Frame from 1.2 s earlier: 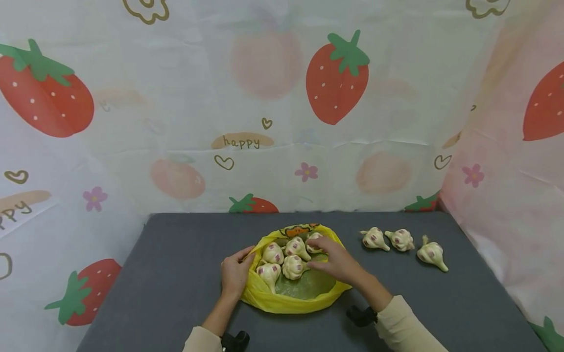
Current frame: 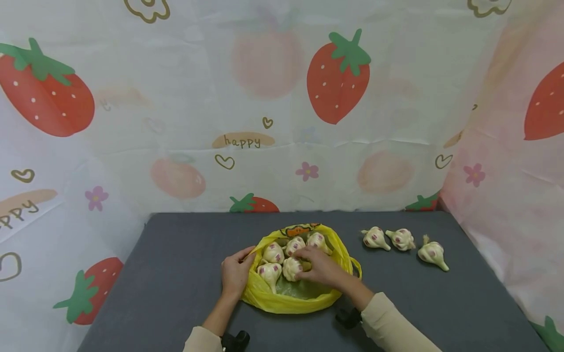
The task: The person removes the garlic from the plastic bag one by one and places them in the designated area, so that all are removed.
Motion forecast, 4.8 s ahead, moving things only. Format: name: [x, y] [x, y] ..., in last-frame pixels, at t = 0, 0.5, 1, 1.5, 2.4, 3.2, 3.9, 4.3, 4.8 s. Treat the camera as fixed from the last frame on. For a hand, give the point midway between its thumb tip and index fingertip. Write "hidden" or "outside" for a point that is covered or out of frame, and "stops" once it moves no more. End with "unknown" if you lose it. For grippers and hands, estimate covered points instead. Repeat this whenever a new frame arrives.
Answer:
white garlic bulb with purple marks: [293, 269] [291, 272] [291, 273] [291, 271] [301, 254] [315, 243] [336, 235] [347, 233] [362, 232]
right hand: [288, 259] [286, 264] [285, 264] [286, 261] [296, 248] [310, 236] [330, 229] [339, 228] [353, 228]

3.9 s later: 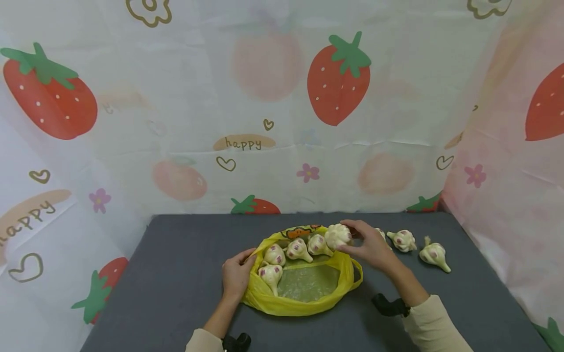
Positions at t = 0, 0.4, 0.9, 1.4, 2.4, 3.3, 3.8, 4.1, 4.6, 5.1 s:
white garlic bulb with purple marks: [337, 237] [348, 234] [363, 234] [379, 239] [394, 254] [393, 256] stops
right hand: [331, 231] [340, 229] [354, 229] [368, 231] [382, 246] [380, 246] [379, 248] [381, 246] [370, 234] [334, 238]

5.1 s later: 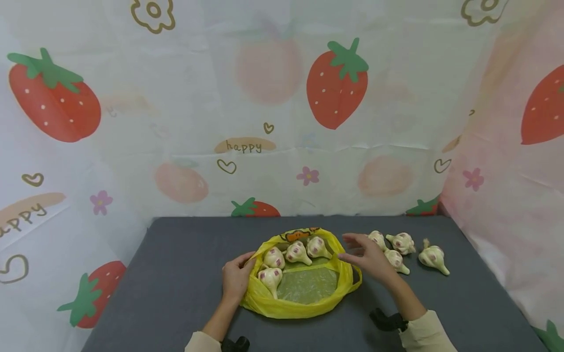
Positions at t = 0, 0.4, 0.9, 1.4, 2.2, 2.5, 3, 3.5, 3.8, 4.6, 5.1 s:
white garlic bulb with purple marks: [271, 279] [271, 279] [271, 279] [271, 279] [271, 279] [270, 278] [270, 277] [271, 277] [275, 276] [288, 269] [295, 263]
right hand: [333, 240] [312, 243] [298, 248] [282, 257] [273, 265] [270, 265] [268, 267] [267, 271] [272, 266] [285, 259] [292, 255]

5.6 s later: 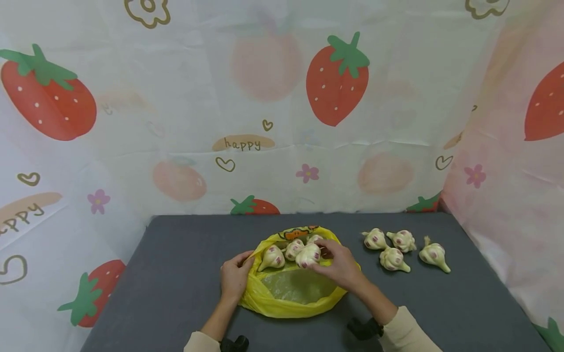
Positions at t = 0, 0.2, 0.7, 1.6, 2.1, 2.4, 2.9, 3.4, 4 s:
white garlic bulb with purple marks: [308, 256] [314, 253] [332, 249] [379, 248] [408, 254] [420, 259] [428, 268] stops
right hand: [305, 248] [310, 245] [327, 243] [371, 240] [398, 245] [410, 251] [418, 258] [417, 261] [420, 254]

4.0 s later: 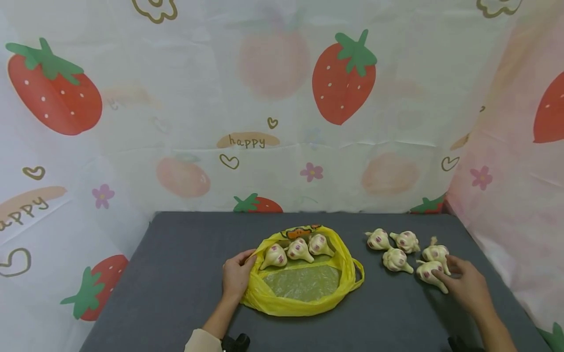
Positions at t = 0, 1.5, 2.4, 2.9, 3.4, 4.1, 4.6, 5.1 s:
right hand: [423, 256] [325, 231] [309, 235] [307, 241] [306, 241] [307, 238] [307, 234] [312, 230]

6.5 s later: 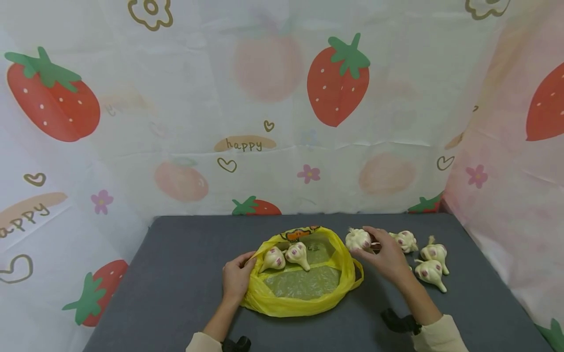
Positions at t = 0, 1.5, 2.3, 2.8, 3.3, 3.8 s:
white garlic bulb with purple marks: [358, 242] [385, 275] [379, 274] stops
right hand: [349, 235] [373, 267] [367, 266] [367, 266] [370, 258] [346, 244]

